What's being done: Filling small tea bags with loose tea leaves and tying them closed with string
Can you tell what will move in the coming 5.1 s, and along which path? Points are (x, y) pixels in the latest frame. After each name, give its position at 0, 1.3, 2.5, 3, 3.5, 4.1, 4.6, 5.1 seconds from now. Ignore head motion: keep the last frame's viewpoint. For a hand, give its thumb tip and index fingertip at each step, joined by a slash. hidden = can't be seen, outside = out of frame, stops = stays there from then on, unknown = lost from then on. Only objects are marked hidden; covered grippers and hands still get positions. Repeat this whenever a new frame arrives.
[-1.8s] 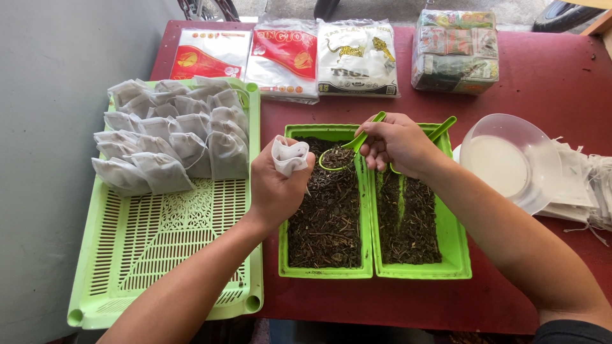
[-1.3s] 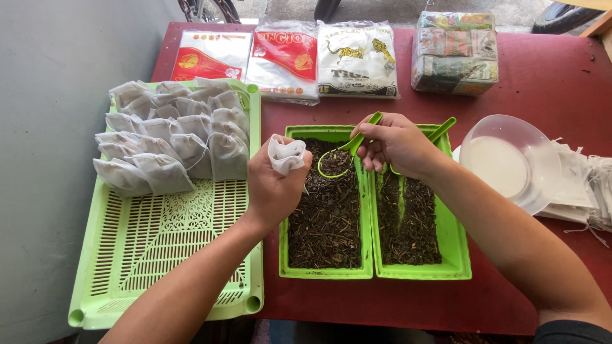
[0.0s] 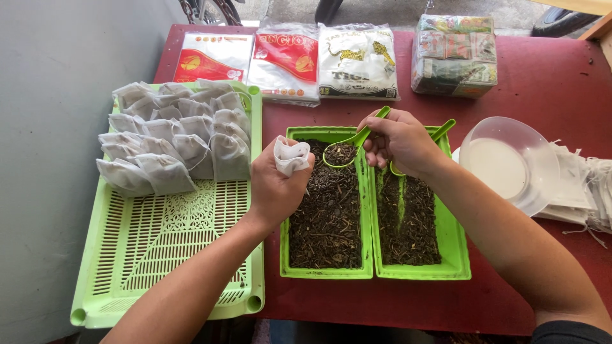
white drawstring tea bag: (291, 158) (321, 183) (311, 176) (301, 166) (299, 165) (289, 164) stops
green plastic soup spoon: (354, 143) (344, 159) (328, 169) (363, 146) (345, 163) (338, 158) (327, 154) (328, 172)
left hand: (305, 158)/(303, 161) (341, 196)/(331, 186) (335, 179)/(328, 161) (324, 171)/(318, 167) (324, 168)/(316, 165) (315, 161)/(308, 161) stops
right hand: (368, 121)/(359, 128) (353, 149)/(344, 151) (343, 194)/(335, 185) (390, 143)/(375, 135) (348, 148)/(343, 148) (342, 137)/(341, 142) (328, 134)/(328, 138) (333, 146)/(326, 156)

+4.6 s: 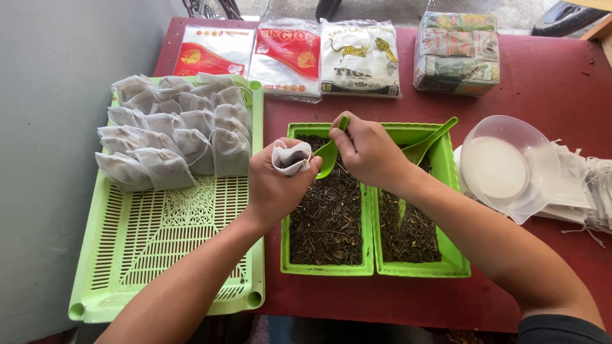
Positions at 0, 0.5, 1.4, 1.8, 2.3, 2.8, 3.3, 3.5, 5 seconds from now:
white drawstring tea bag: (291, 160) (292, 159) (307, 166) (306, 167) (304, 164) (301, 163) (301, 163) (300, 163) (316, 178)
green plastic soup spoon: (330, 151) (330, 169) (338, 147) (343, 149) (346, 152) (356, 147) stops
left hand: (317, 157)/(310, 157) (318, 155)/(311, 156) (326, 173)/(317, 163) (322, 172)/(317, 164) (320, 170)/(315, 162) (318, 166)/(313, 160) (313, 162)/(312, 158) (313, 162)/(312, 159) (340, 191)/(335, 158)
right hand: (332, 131)/(331, 135) (336, 142)/(329, 153) (344, 142)/(344, 140) (346, 135)/(343, 138) (348, 134)/(344, 143) (370, 124)/(360, 132) (367, 125)/(359, 131) (365, 126)/(357, 133) (378, 120)/(366, 125)

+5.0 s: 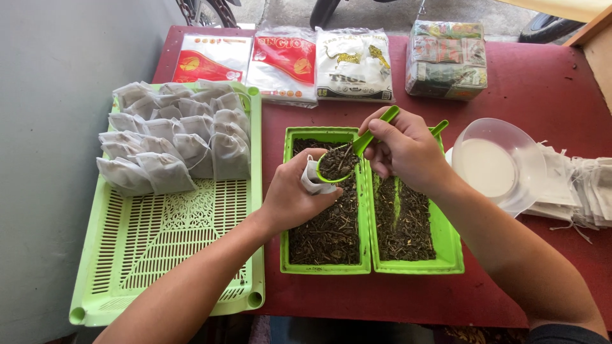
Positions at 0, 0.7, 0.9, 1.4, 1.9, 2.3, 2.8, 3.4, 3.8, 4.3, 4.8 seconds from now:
green plastic soup spoon: (354, 149) (351, 148) (350, 147) (344, 149) (343, 146) (332, 159) (317, 176) (334, 167) (344, 164) (354, 163) (357, 156)
left hand: (337, 192)/(332, 160) (328, 188)/(322, 165) (331, 187)/(322, 172) (332, 190)/(323, 179) (340, 199)/(326, 172) (338, 190)/(332, 170) (336, 195)/(333, 170) (330, 190)/(325, 167) (328, 194)/(324, 161) (325, 193)/(312, 178) (316, 192)/(322, 177)
right hand: (373, 123)/(361, 128) (370, 125)/(359, 130) (368, 126)/(356, 131) (357, 129)/(347, 135) (356, 127)/(349, 133) (341, 150)/(329, 150) (325, 187)/(312, 181) (346, 186)/(337, 172) (357, 173)/(342, 164) (364, 170)/(352, 159) (372, 135)/(361, 144)

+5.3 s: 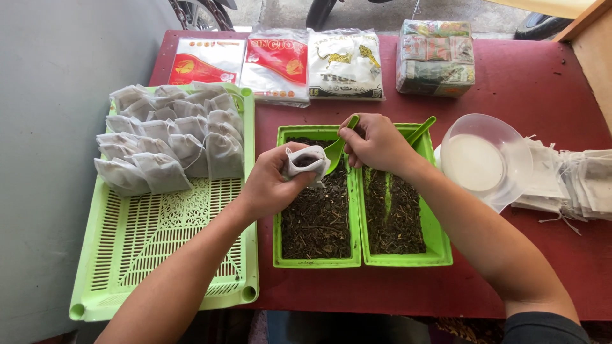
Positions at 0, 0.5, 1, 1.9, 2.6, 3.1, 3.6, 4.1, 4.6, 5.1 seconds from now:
white drawstring tea bag: (306, 164) (307, 160) (365, 170) (406, 175) (404, 183) (402, 180) (404, 181) (402, 181) (400, 175) (406, 169)
left hand: (315, 174)/(321, 155) (320, 168)/(317, 149) (378, 177)/(375, 154) (397, 169)/(401, 162) (403, 188)/(405, 177) (415, 191)/(410, 181) (411, 200)/(406, 185) (409, 201)/(405, 182) (402, 199)/(395, 188) (411, 184)/(405, 181)
right hand: (345, 132)/(340, 136) (351, 128)/(356, 104) (385, 153)/(383, 152) (430, 161)/(424, 168) (420, 172)/(416, 171) (431, 172)/(435, 164) (433, 176)/(436, 173) (418, 178)/(415, 173) (411, 176)/(413, 164) (415, 175)/(416, 169)

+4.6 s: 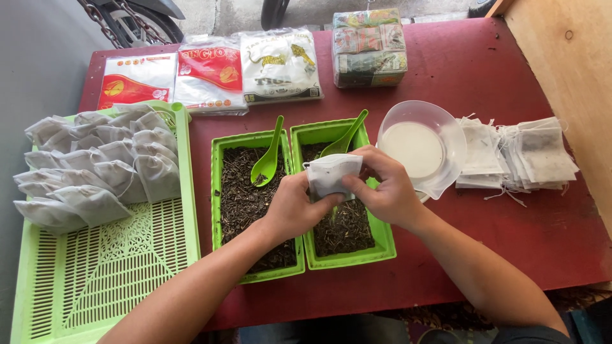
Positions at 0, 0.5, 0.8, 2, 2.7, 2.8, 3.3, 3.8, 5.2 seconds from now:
white drawstring tea bag: (333, 176) (336, 170) (336, 174) (337, 178) (339, 186) (340, 186) (337, 183) (345, 186) (410, 122)
left hand: (339, 200)/(332, 189) (341, 184)/(337, 182) (333, 175)/(330, 181) (329, 178)/(330, 175) (331, 184)/(331, 189) (330, 184)/(330, 190) (316, 168)/(321, 173) (323, 169)/(334, 172) (402, 123)/(392, 117)
right hand: (341, 176)/(342, 164) (345, 175)/(348, 168) (342, 176)/(344, 173) (347, 171)/(354, 181) (339, 181)/(342, 185) (339, 181)/(342, 185) (342, 177)/(343, 176) (349, 169)/(344, 170) (422, 119)/(432, 120)

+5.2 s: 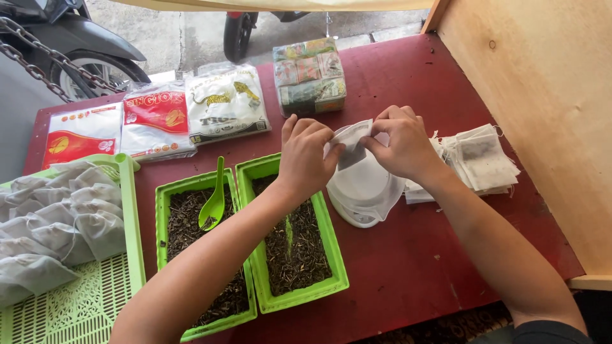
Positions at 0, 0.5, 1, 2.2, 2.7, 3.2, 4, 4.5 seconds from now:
white drawstring tea bag: (350, 145) (341, 138) (338, 141) (338, 141) (338, 141) (338, 141) (339, 134) (344, 146)
left hand: (342, 148)/(331, 143) (330, 145)/(323, 129) (311, 209)/(325, 170) (270, 232)/(283, 205) (271, 233)/(283, 205) (270, 234)/(282, 206) (335, 149)/(338, 129) (334, 133)/(342, 123)
right hand: (363, 141)/(372, 140) (358, 143)/(364, 139) (308, 199)/(306, 192) (271, 226)/(279, 227) (270, 227)/(279, 227) (270, 228)/(280, 227) (341, 149)/(340, 140) (353, 146)/(350, 126)

